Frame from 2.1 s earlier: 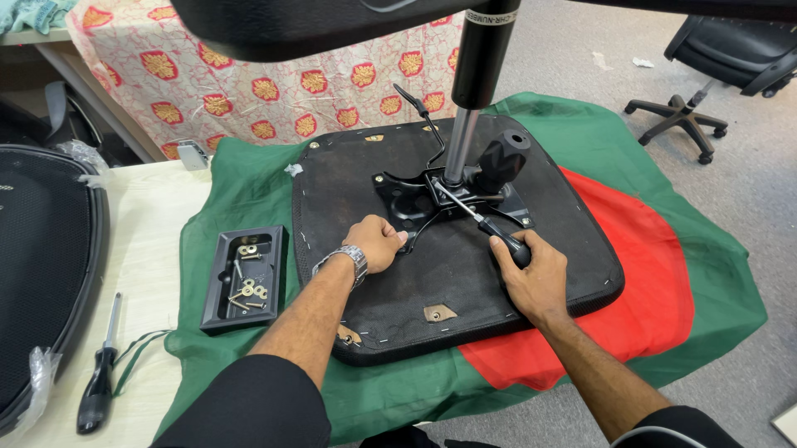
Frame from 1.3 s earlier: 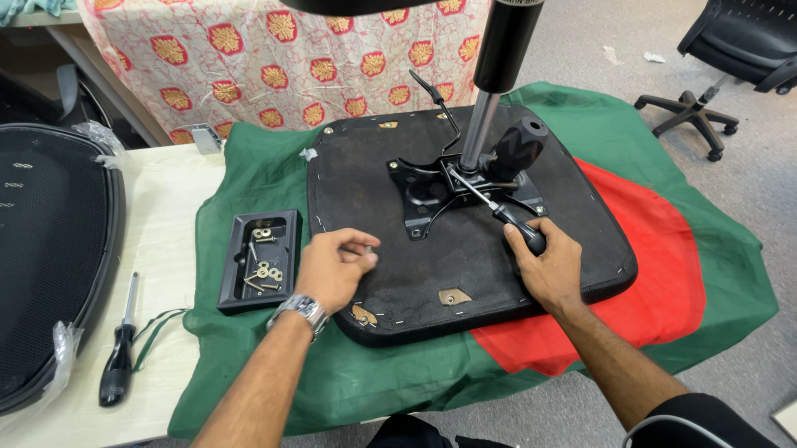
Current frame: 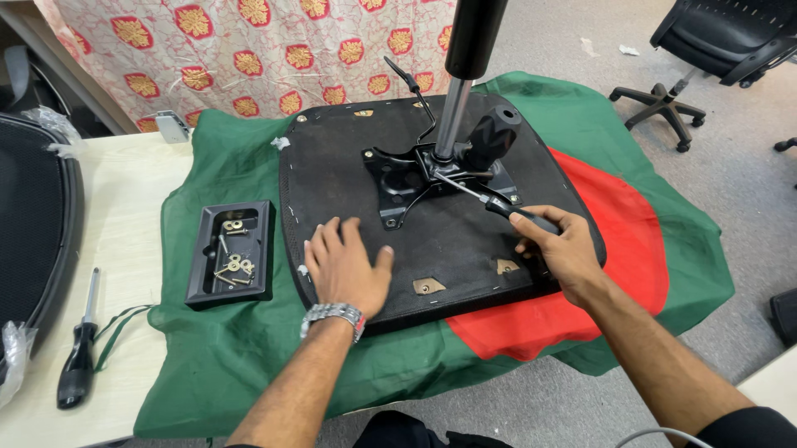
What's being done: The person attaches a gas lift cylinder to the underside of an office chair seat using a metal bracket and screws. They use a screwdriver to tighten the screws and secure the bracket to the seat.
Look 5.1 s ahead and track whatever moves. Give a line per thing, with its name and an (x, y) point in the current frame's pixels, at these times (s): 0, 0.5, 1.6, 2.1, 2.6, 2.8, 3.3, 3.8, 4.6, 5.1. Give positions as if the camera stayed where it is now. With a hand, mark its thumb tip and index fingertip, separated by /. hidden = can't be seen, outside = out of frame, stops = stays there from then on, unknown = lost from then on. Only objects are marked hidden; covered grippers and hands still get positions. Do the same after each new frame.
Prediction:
black-handled screwdriver: (494, 204) (558, 156) (567, 159) (560, 158) (558, 159) (558, 163) (542, 162) (551, 156) stops
left hand: (389, 251)/(354, 218) (406, 256)/(370, 221) (404, 256)/(370, 221) (405, 255)/(369, 223) (404, 255)/(369, 222) (405, 255)/(369, 225) (430, 242)/(380, 206) (427, 240)/(382, 208) stops
right hand: (515, 220)/(514, 219) (577, 166)/(577, 159) (569, 156)/(585, 145) (568, 151)/(585, 139) (562, 155)/(584, 139) (563, 158)/(584, 142) (543, 161)/(572, 152) (558, 146)/(589, 150) (558, 146)/(593, 150) (558, 137)/(589, 145)

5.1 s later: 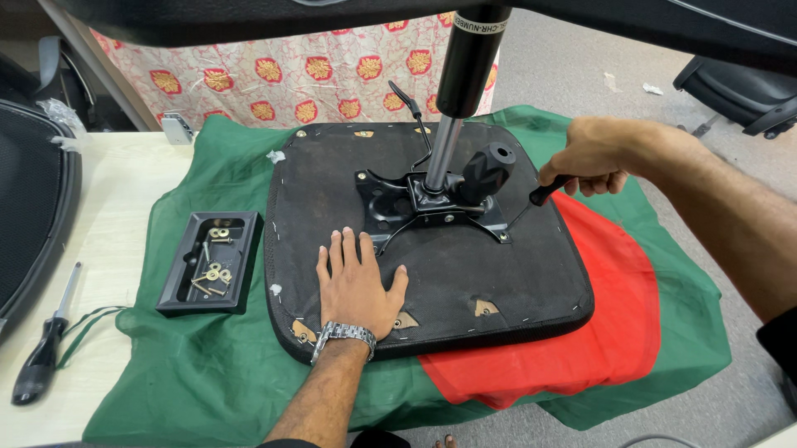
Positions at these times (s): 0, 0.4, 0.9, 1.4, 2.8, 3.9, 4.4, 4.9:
right hand: (546, 182)/(578, 193) (531, 183)/(534, 184) (540, 178)/(546, 185) (554, 179)/(562, 178) (533, 186)/(548, 181) (527, 185)/(569, 200) (541, 189)/(553, 185) (532, 187)/(567, 189)

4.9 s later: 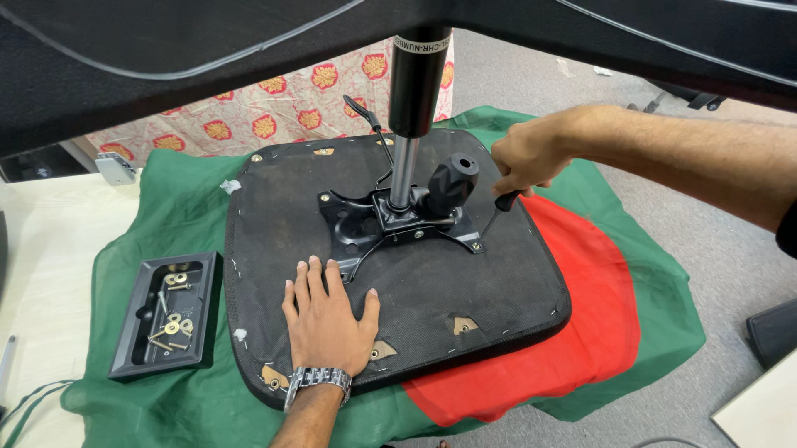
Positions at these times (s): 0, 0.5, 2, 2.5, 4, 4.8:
black-handled screwdriver: (504, 200) (486, 195) (476, 185) (485, 191) (499, 196) (510, 181)
metal screw with washer: (476, 246) (476, 242) (477, 244) (473, 245) (489, 243) (493, 243)
left hand: (370, 293)/(326, 261) (370, 290)/(326, 259) (371, 290)/(327, 259) (371, 291)/(326, 260) (530, 166)/(496, 155) (539, 174)/(523, 158)
right hand: (496, 195)/(531, 193) (489, 208)/(493, 186) (469, 161)/(465, 147) (495, 144)/(477, 142) (527, 220)/(564, 207) (536, 258)/(560, 253)

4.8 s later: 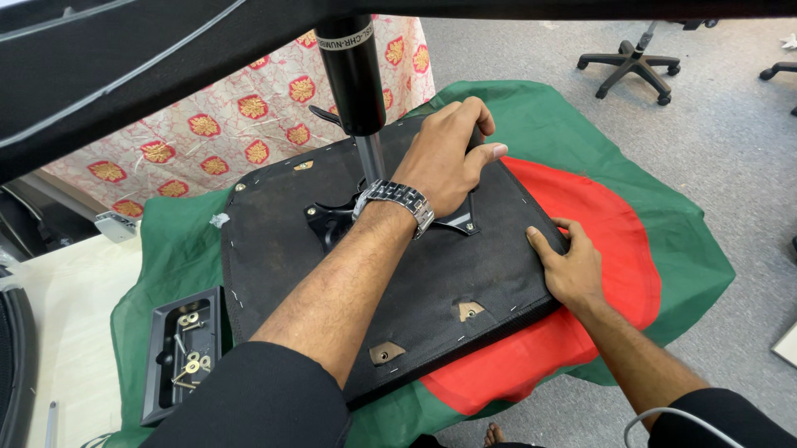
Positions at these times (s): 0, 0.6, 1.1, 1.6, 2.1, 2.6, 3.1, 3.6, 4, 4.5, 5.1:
black-handled screwdriver: (474, 162) (478, 158) (478, 179) (486, 185) (471, 181) (481, 181) (477, 186) (485, 190) (486, 186) (487, 179) (475, 178)
left hand: (502, 148)/(483, 135) (509, 150)/(485, 136) (517, 158)/(492, 144) (521, 162)/(490, 149) (493, 113)/(497, 134) (505, 120)/(480, 144) (486, 114)/(501, 145) (535, 147)/(486, 164) (522, 140)/(509, 170) (530, 121)/(488, 146) (518, 95)/(510, 150)

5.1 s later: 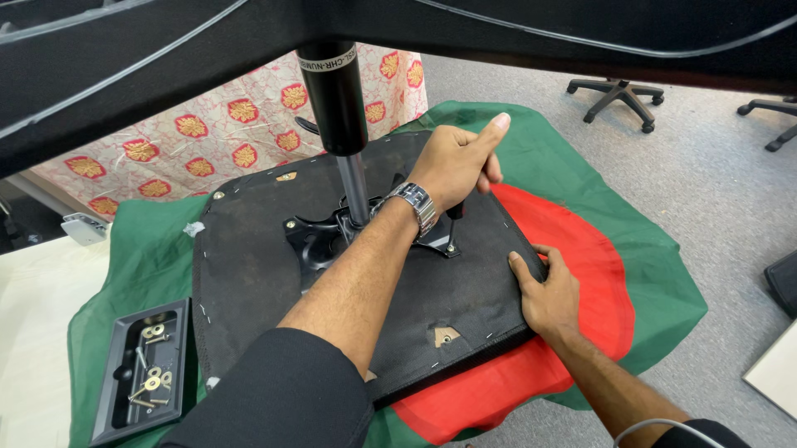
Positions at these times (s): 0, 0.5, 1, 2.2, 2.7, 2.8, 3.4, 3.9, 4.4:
black-handled screwdriver: (456, 205) (466, 199) (452, 197) (460, 204) (457, 199) (461, 201) (470, 203) (468, 191) (447, 198)
left hand: (499, 126)/(491, 178) (514, 152)/(473, 163) (483, 131)/(483, 158) (505, 163)/(454, 171) (506, 153)/(512, 174) (485, 147)/(511, 165) (500, 136)/(491, 145) (497, 132)/(489, 142) (493, 140)/(477, 165)

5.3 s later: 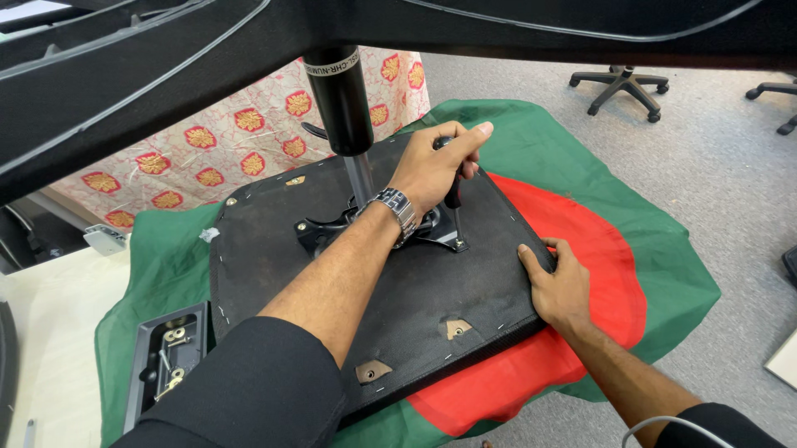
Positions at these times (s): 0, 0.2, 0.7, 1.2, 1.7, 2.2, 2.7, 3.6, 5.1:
black-handled screwdriver: (452, 193) (458, 190) (461, 195) (470, 197) (478, 193) (468, 191) (468, 187) (456, 184) (472, 182)
left hand: (487, 128)/(476, 159) (470, 125)/(480, 153) (514, 152)/(467, 170) (491, 135)/(494, 160) (541, 174)/(481, 180) (494, 122)/(488, 153) (519, 155)/(471, 166) (489, 119)/(452, 143) (497, 107)/(497, 126)

